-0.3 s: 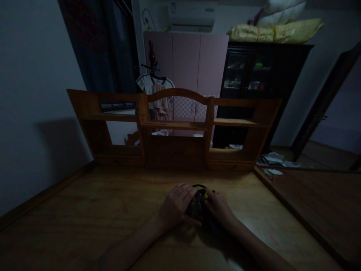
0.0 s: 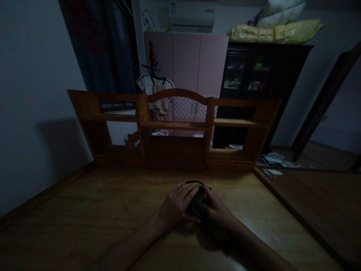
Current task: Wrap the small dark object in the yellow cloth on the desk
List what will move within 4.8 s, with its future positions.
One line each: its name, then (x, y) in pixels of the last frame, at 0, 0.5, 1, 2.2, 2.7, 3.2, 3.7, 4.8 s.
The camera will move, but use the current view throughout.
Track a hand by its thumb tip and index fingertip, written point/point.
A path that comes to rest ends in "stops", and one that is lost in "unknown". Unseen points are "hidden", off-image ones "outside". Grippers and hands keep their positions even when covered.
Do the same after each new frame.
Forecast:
small dark glass jar: (196, 203) (196, 202) (195, 203) (195, 199) (192, 199) (195, 206) (195, 211) (190, 199)
yellow cloth with dark trim: (205, 203) (206, 202) (207, 208) (207, 198) (207, 215) (204, 204) (201, 194) (204, 204)
left hand: (203, 226)/(199, 189) (203, 226)/(199, 188) (202, 226)/(198, 190) (201, 214)/(199, 184) (197, 211)/(196, 186) (204, 225)/(199, 192) (205, 236)/(201, 197) (200, 214)/(193, 185)
right hand: (204, 204)/(198, 186) (205, 198)/(198, 188) (202, 204)/(196, 188) (206, 197)/(201, 196) (202, 201)/(197, 189) unknown

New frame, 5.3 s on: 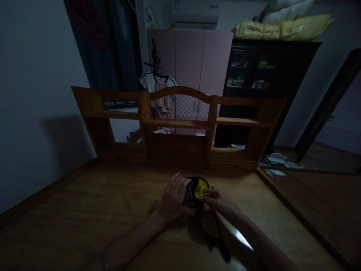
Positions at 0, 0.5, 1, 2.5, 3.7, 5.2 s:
small dark glass jar: (190, 195) (195, 199) (195, 202) (193, 203) (195, 205) (196, 205)
yellow cloth with dark trim: (206, 207) (205, 207) (204, 195) (200, 188) (201, 186) (202, 185)
left hand: (199, 207)/(193, 182) (200, 208)/(197, 186) (202, 212)/(199, 188) (203, 220)/(197, 190) (203, 218)/(201, 192) (204, 226)/(200, 190)
right hand: (200, 197)/(200, 195) (198, 200)/(195, 194) (201, 199)/(197, 188) (200, 200)/(197, 189) (204, 202)/(197, 183) (200, 198)/(196, 189)

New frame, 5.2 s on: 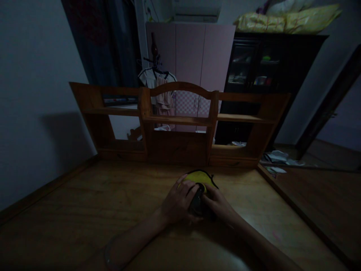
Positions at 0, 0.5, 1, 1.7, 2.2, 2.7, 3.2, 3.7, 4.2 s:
small dark glass jar: (197, 201) (197, 200) (200, 192) (201, 189) (201, 189) (201, 190) (201, 192) stops
yellow cloth with dark trim: (202, 182) (203, 181) (210, 183) (211, 184) (211, 184) (206, 182) (195, 180) stops
left hand: (205, 222)/(200, 187) (204, 221)/(201, 186) (203, 207)/(201, 179) (201, 203)/(207, 185) (201, 202)/(206, 183) (202, 204)/(207, 186) (199, 201)/(208, 190) (196, 199)/(210, 192) (200, 205)/(205, 187)
right hand: (201, 194)/(197, 186) (205, 196)/(199, 182) (210, 188)/(206, 184) (209, 186)/(205, 180) (209, 187)/(206, 178) (208, 189)/(205, 179) stops

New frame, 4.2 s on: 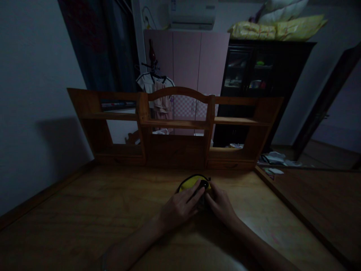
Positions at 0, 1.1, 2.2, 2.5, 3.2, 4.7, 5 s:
yellow cloth with dark trim: (194, 183) (200, 182) (199, 183) (196, 185) (208, 186) (196, 181) (196, 181)
left hand: (198, 209)/(204, 190) (202, 214)/(205, 190) (205, 223)/(207, 193) (203, 223)/(208, 196) (198, 205)/(197, 179) (198, 211)/(200, 185) (198, 212)/(201, 185)
right hand: (206, 194)/(203, 184) (208, 194)/(205, 191) (205, 196)/(201, 187) (203, 199)/(199, 185) (206, 189)/(202, 185) (204, 196)/(200, 189) (204, 196)/(200, 186)

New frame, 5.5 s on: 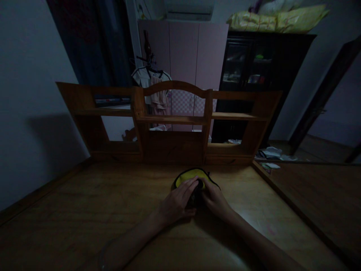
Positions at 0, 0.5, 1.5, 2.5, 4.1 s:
left hand: (197, 210)/(199, 183) (199, 211)/(200, 183) (195, 205)/(200, 182) (196, 199)/(197, 180) (194, 203)/(194, 177)

